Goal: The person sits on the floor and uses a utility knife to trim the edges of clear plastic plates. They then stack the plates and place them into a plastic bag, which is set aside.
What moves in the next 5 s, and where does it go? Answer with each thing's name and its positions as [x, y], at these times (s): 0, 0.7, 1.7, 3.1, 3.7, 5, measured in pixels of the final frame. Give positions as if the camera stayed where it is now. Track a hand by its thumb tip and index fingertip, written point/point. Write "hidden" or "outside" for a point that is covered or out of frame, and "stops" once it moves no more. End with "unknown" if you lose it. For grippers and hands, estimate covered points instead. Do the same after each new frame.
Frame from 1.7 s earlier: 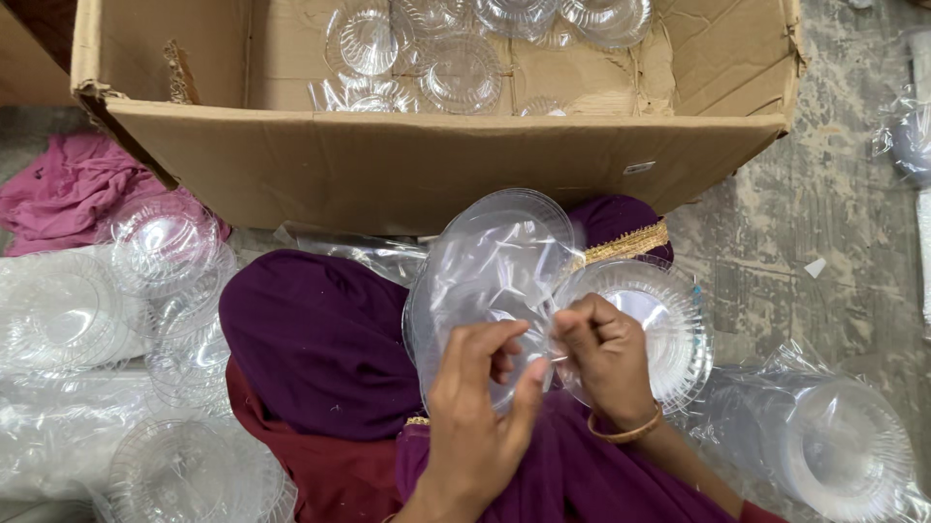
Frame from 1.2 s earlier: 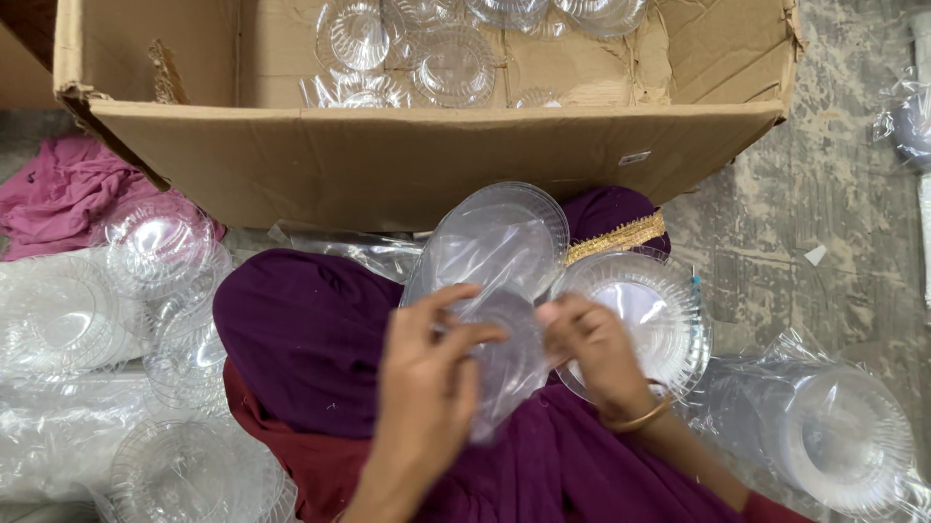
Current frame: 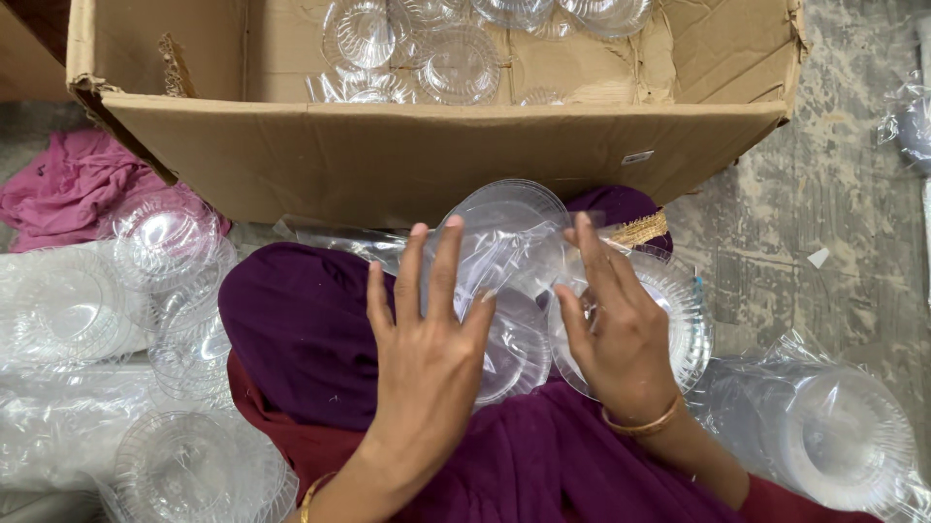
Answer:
stack of clear plastic plates: [640, 323] [640, 323] [673, 417] [678, 381] [684, 349] [671, 296]
clear plastic bag: [512, 264] [545, 191] [729, 334] [688, 284] [670, 283] [652, 279]
left hand: [472, 323]/[487, 294] [503, 283]/[443, 219] [648, 424]/[659, 355] [611, 308]/[692, 294] [628, 307]/[630, 293] [786, 341]/[784, 329]
right hand: [554, 288]/[578, 211] [712, 281]/[729, 242] [653, 446]/[686, 386] [697, 393]/[716, 344] [707, 367]/[688, 353] [716, 340]/[701, 320]

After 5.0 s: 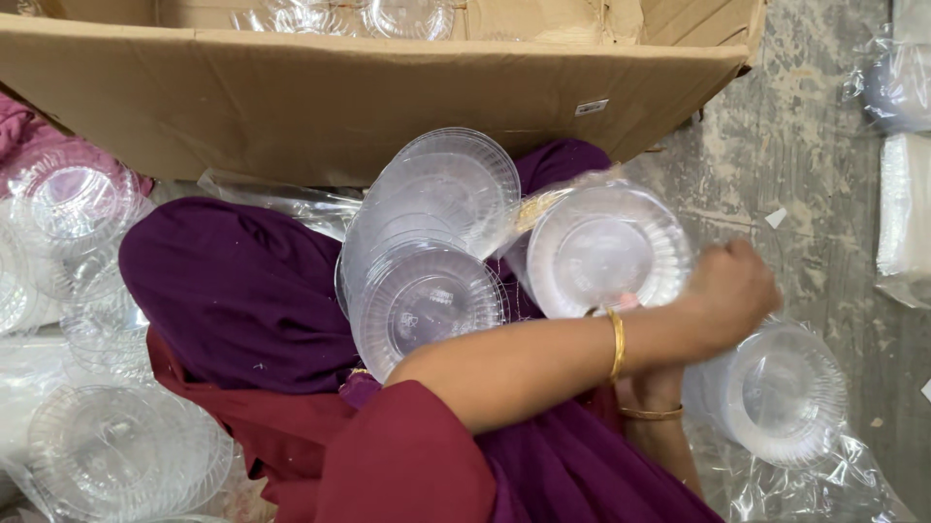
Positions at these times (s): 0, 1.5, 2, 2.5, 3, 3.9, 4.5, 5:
stack of clear plastic plates: [608, 254] [628, 215] [619, 219] [616, 245] [635, 286] [775, 420] [809, 416] [790, 425]
clear plastic bag: [604, 240] [630, 230] [618, 231] [614, 263] [630, 315] [763, 434] [797, 436] [782, 435]
left hand: [731, 301]/[729, 289] [607, 374]/[631, 356] [581, 308]/[553, 295] [585, 298]/[584, 316] [615, 409]/[631, 405] [740, 399]/[706, 334] [794, 399]/[745, 340] [730, 337]/[708, 316]
right hand: [661, 300]/[648, 281] [668, 264]/[632, 242] [674, 270]/[624, 251] [726, 362]/[680, 346] [669, 368]/[635, 365] [817, 457]/[818, 449] [856, 418]/[823, 411] [897, 437]/outside

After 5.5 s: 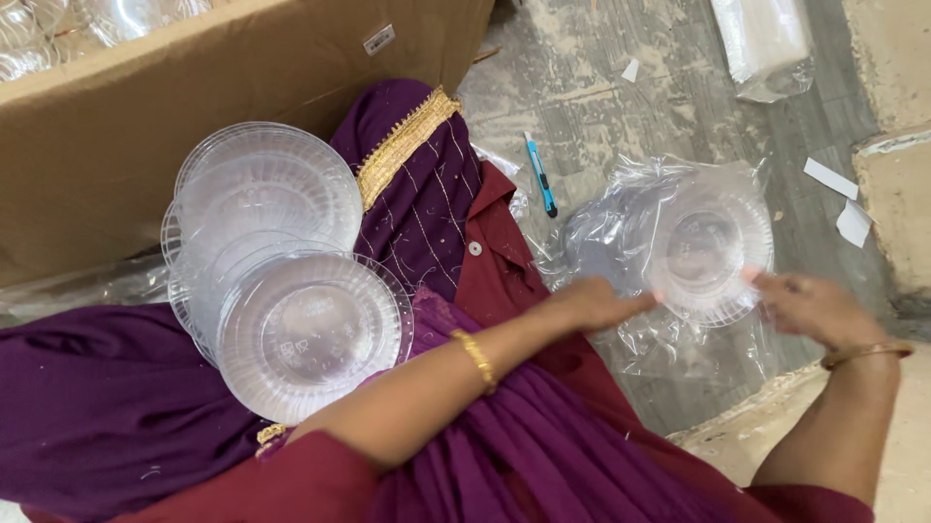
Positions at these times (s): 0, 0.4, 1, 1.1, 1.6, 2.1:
stack of clear plastic plates: [707, 247] [684, 260] [569, 75] [568, 79] [558, 81] [558, 81]
clear plastic bag: [704, 259] [724, 246] [554, 79] stops
clear plastic bag: [503, 177] [503, 177] [503, 177] [503, 177] [505, 143] [472, 114]
left hand: [653, 297]/[606, 324] [712, 204]/[721, 221] [400, 222]/[427, 184] [391, 242]/[417, 206] [404, 258]/[426, 232] [404, 212]/[415, 173]
right hand: [740, 271]/[759, 285] [854, 213]/[821, 235] [578, 68]/[552, 90] [561, 82]/[538, 100] [493, 125]/[500, 131] [435, 252]/[431, 235]

